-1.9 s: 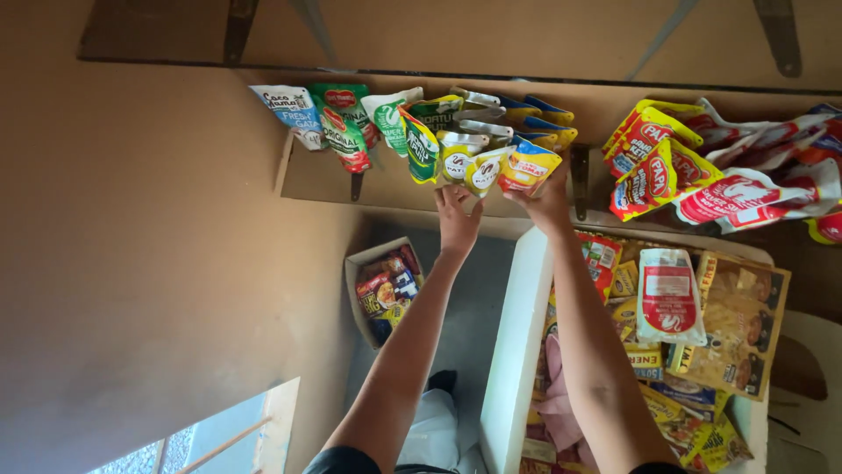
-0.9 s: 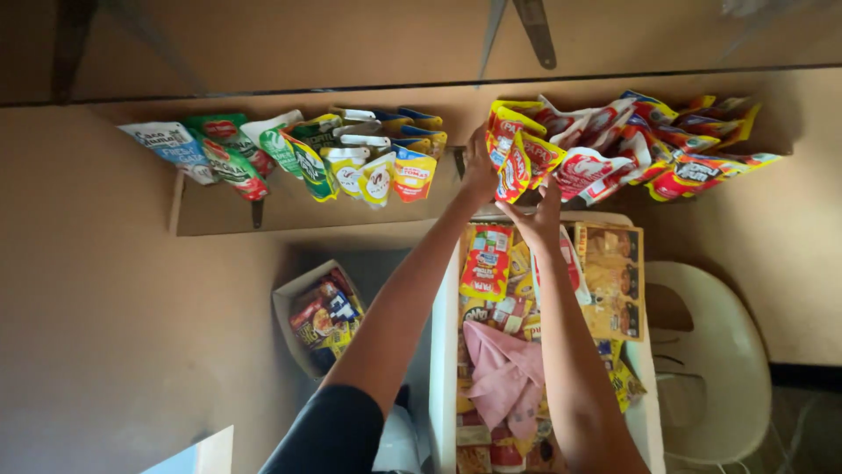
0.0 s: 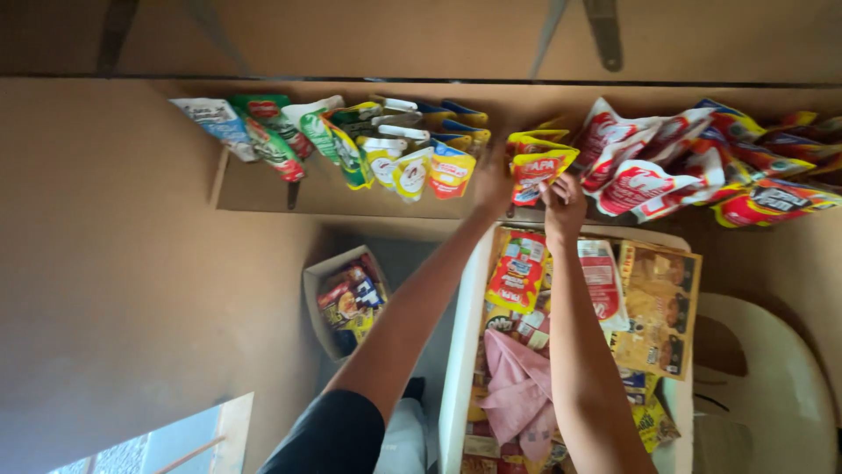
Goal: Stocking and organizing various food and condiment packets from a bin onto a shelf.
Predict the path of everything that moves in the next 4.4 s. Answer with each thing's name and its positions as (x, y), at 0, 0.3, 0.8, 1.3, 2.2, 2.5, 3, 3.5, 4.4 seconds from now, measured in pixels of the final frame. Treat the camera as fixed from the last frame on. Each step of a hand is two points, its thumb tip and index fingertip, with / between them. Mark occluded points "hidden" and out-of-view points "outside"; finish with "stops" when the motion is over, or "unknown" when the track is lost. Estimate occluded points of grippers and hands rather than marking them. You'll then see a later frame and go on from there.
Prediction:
bunch of red-yellow Papa ketchup pouches: (539, 163) (529, 163) (512, 153) (499, 139) (509, 142) (521, 173) stops
white-red Silver Swan pouch: (601, 283) (601, 283) (601, 283) (601, 283) (601, 283) (601, 283) (593, 284) (571, 216) (592, 147)
left hand: (509, 169)/(509, 141) (515, 201)/(490, 156) (521, 198)/(488, 156) (511, 182)/(475, 150) (527, 206)/(515, 179) (539, 250)/(514, 215) (574, 338)/(555, 299) (551, 240)/(533, 217) (580, 204)/(584, 165)
right hand: (540, 184)/(552, 172) (537, 181)/(548, 164) (561, 146)/(526, 135) (550, 147)/(521, 132) (569, 144)/(539, 129) (592, 242)/(589, 222) (614, 313)/(604, 294) (600, 207)/(598, 202) (613, 140)/(624, 117)

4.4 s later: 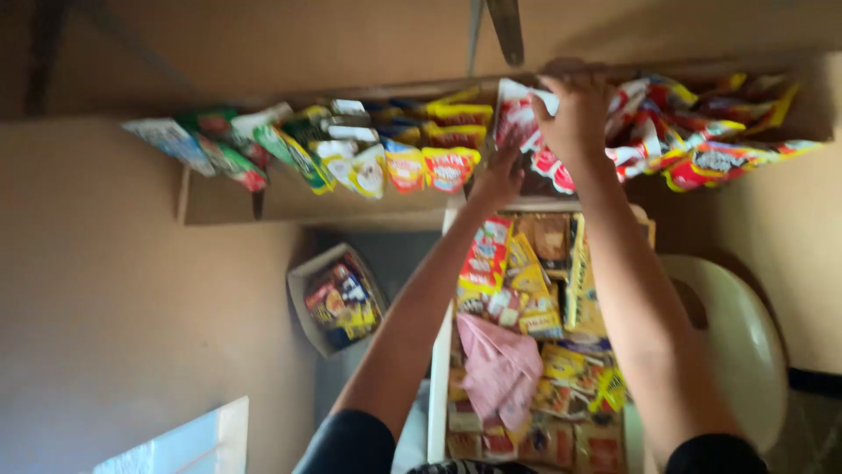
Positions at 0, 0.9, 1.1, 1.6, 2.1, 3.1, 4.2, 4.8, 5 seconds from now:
white-red Silver Swan pouch: hidden hidden hidden hidden hidden (506, 344) (507, 352) (532, 375) (542, 356)
pink cloth: (500, 371) (513, 351) (638, 358) (561, 356) (529, 378) (529, 433) (537, 433) (611, 401) (550, 402)
left hand: (523, 174)/(521, 135) (446, 407)/(445, 387) (463, 412)/(466, 396) (462, 412)/(461, 391) (453, 412)/(455, 394) (492, 357)/(510, 352) (474, 364)/(510, 361) (509, 423)/(510, 385) (508, 416)/(504, 382)
right hand: (532, 106)/(538, 82) (537, 353)/(530, 349) (656, 388)/(663, 341) (520, 377)/(510, 350) (504, 395)/(495, 392) (529, 449)/(522, 433) (519, 447)/(509, 436) (603, 384)/(598, 376) (509, 413)/(512, 397)

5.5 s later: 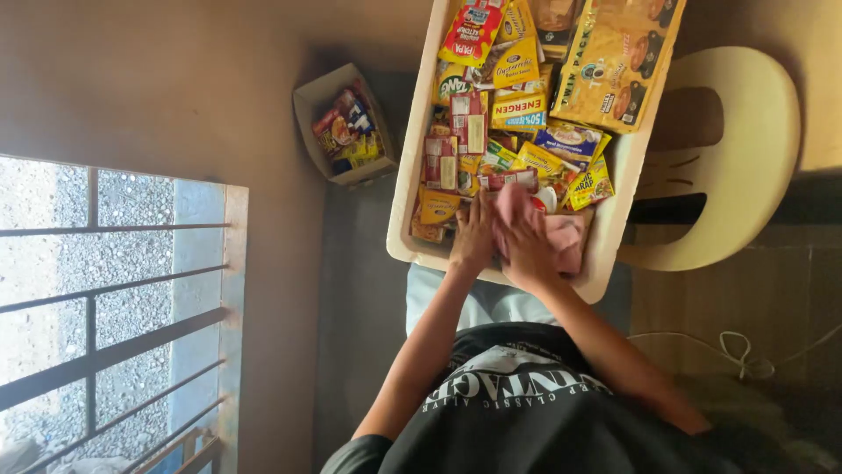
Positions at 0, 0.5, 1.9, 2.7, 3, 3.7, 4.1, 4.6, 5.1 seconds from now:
white-red Silver Swan pouch: (542, 200) (517, 228) (501, 187) (509, 209) (520, 203) (615, 135) outside outside outside
pink cloth: (539, 226) (561, 225) (548, 217) (554, 178) (535, 229) (582, 198) stops
red-yellow Papa ketchup pouch: (474, 29) (474, 29) (474, 29) (474, 29) (474, 29) (474, 29) (474, 29) (474, 29) (510, 18)
left hand: (486, 233)/(478, 188) (505, 233)/(491, 206) (494, 206)/(492, 204) (497, 225)/(482, 196) (484, 220)/(486, 205) (531, 139)/(548, 120) (522, 56)/(529, 24) outside (497, 31)/(508, 11)
right hand: (509, 245)/(504, 209) (543, 245)/(546, 208) (553, 239)/(535, 215) (553, 189)/(538, 169) (505, 265)/(483, 245) (626, 127)/(656, 76) outside outside (505, 34)/outside

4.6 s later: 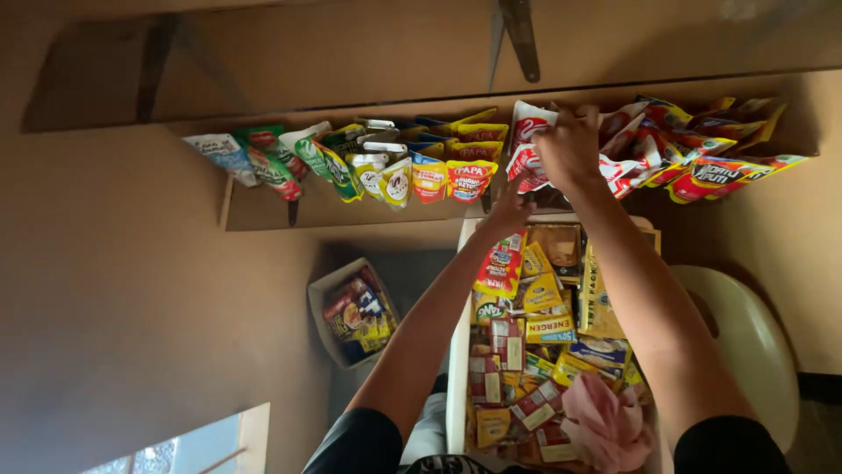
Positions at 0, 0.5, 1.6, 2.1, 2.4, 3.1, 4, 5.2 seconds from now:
pink cloth: (605, 421) (605, 421) (605, 421) (605, 421) (605, 421) (559, 443) (569, 457) (578, 464)
red-yellow Papa ketchup pouch: (501, 263) (505, 263) (515, 185) (509, 171) (480, 180) stops
yellow seasoning sachet: (492, 425) (492, 425) (492, 425) (492, 425) (492, 425) (492, 425) (492, 425) (483, 449)
left hand: (534, 205)/(527, 170) (491, 258)/(498, 242) (515, 232)/(510, 209) (525, 219)/(516, 189) (520, 260)/(520, 237) (496, 431)/(500, 412) (512, 451)/(496, 407) (459, 455)/(467, 417)
right hand: (541, 145)/(543, 146) (505, 291)/(500, 258) (527, 161)/(525, 157) (547, 160)/(545, 136) (591, 230)/(597, 205) (561, 424)/(559, 406) (592, 438)/(582, 431) (595, 447)/(584, 424)

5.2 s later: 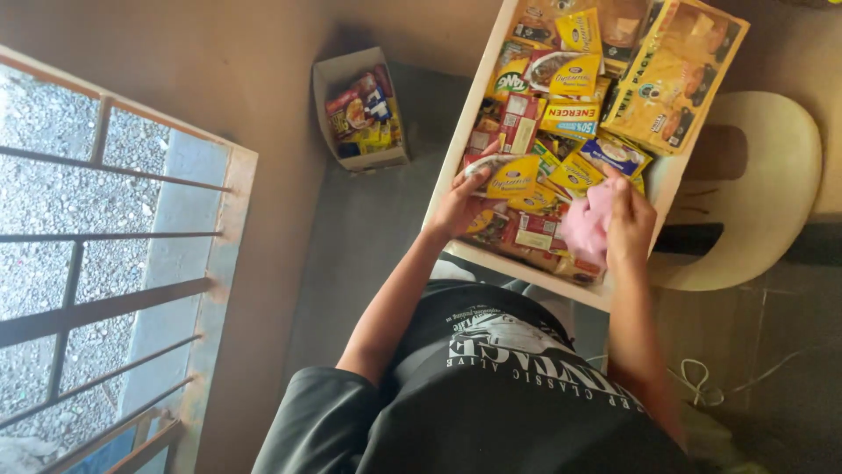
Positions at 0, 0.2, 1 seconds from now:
pink cloth: (588, 221) (565, 185) (554, 136)
yellow seasoning sachet: (504, 176) (508, 160) (519, 132)
left hand: (482, 169)/(496, 145) (486, 160)/(507, 136) (508, 139)/(530, 125)
right hand: (623, 181)/(615, 170) (604, 159)/(584, 148) (531, 160)/(545, 122)

